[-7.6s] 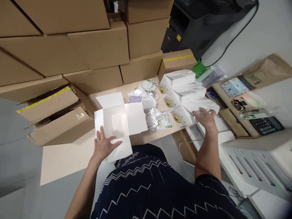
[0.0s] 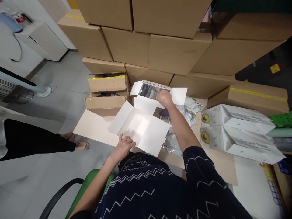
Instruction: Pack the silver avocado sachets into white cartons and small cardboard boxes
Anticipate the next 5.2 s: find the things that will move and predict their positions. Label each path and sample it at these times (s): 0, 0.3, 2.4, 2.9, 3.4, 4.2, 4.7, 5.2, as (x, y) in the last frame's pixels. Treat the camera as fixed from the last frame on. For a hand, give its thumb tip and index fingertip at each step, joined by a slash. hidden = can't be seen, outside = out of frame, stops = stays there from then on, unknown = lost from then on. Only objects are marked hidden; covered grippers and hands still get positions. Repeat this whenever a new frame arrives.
silver sachet: (158, 95) (164, 88) (132, 140) hidden hidden hidden hidden hidden
silver sachet: hidden hidden (161, 86) (131, 132) (133, 138) (133, 139) (134, 138) hidden
silver sachet: hidden hidden hidden hidden hidden (152, 92) (143, 99) (130, 129)
left hand: (128, 144)/(134, 146) (130, 144)/(135, 144) (131, 145)/(134, 139) stops
right hand: (155, 93)/(157, 95) (172, 88)/(170, 90) (165, 90)/(164, 90) (135, 131)/(136, 134) (137, 119)/(137, 121) (161, 95)/(158, 93) (157, 107)/(152, 101) (142, 127)/(137, 128)

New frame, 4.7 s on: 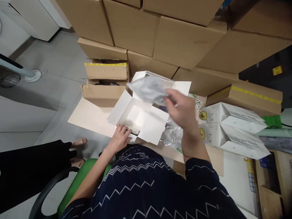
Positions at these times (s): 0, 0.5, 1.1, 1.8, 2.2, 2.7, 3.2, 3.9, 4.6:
silver sachet: (149, 89) (131, 121) (129, 125) (131, 126) (131, 126) (131, 126) hidden hidden hidden
silver sachet: hidden (179, 119) (179, 119) (174, 119) (184, 117) (135, 109) (131, 125) (132, 121) (132, 121)
left hand: (131, 137)/(132, 131) (131, 135)/(132, 131) (131, 134)/(131, 122) (130, 134)/(133, 126) (130, 134)/(133, 126) (130, 135)/(133, 127) (130, 135)/(131, 121) (130, 135)/(133, 124) (130, 134)/(132, 125)
right hand: (163, 99)/(157, 92) (143, 120)/(138, 120) (132, 124)/(131, 125) (173, 122)/(181, 118) (192, 119)/(193, 120) (141, 111)/(138, 111) (130, 124)/(129, 125) (152, 88)/(153, 88) (144, 88)/(148, 81)

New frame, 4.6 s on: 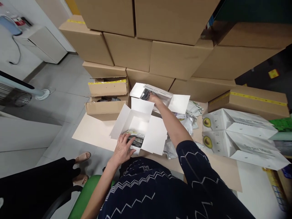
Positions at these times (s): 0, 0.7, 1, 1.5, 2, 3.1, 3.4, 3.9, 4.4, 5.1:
silver sachet: hidden (157, 98) (173, 96) (132, 130) (136, 133) stops
silver sachet: hidden hidden hidden hidden hidden hidden (154, 95) (168, 94) (132, 120) (135, 118)
right hand: (145, 101)/(148, 94) (166, 100)/(164, 99) (188, 101)/(181, 95) (137, 127)/(130, 128) (138, 132)/(137, 131) unknown

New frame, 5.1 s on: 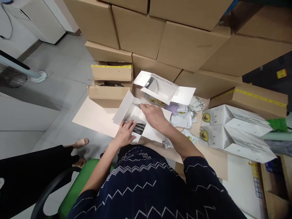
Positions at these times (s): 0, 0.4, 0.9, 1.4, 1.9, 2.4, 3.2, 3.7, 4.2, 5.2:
silver sachet: (139, 104) (132, 118) (139, 121) (141, 116) (141, 117) (141, 117) (141, 117) hidden hidden hidden
silver sachet: hidden hidden hidden hidden hidden (154, 83) (159, 86) (141, 118) (141, 121) (142, 122)
left hand: (135, 136)/(137, 123) (139, 135)/(138, 124) (132, 121)/(135, 114) (136, 121)/(139, 118) (136, 123)/(139, 124) (135, 123)/(139, 123) (134, 121)/(137, 121) (136, 117)/(137, 117) (136, 117)/(140, 115) (137, 119)/(140, 118)
right hand: (145, 109)/(142, 108) (135, 121)/(135, 119) (138, 118)/(137, 119) (153, 91)/(151, 91) (155, 85)/(151, 84) (157, 85)/(154, 85) (169, 82)/(171, 89) unknown

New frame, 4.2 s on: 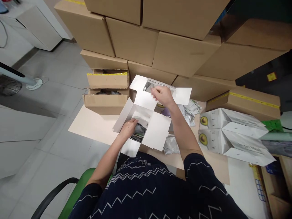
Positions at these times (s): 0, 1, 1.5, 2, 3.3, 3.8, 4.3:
silver sachet: hidden (163, 89) (137, 117) (140, 122) (141, 121) hidden hidden
silver sachet: hidden hidden hidden hidden (155, 100) (141, 120) (142, 120)
right hand: (150, 92)/(150, 99) (178, 87)/(175, 88) (142, 116)/(140, 116) (142, 117)/(143, 120) (167, 87)/(165, 91) (139, 115)/(142, 117) (151, 92)/(146, 88)

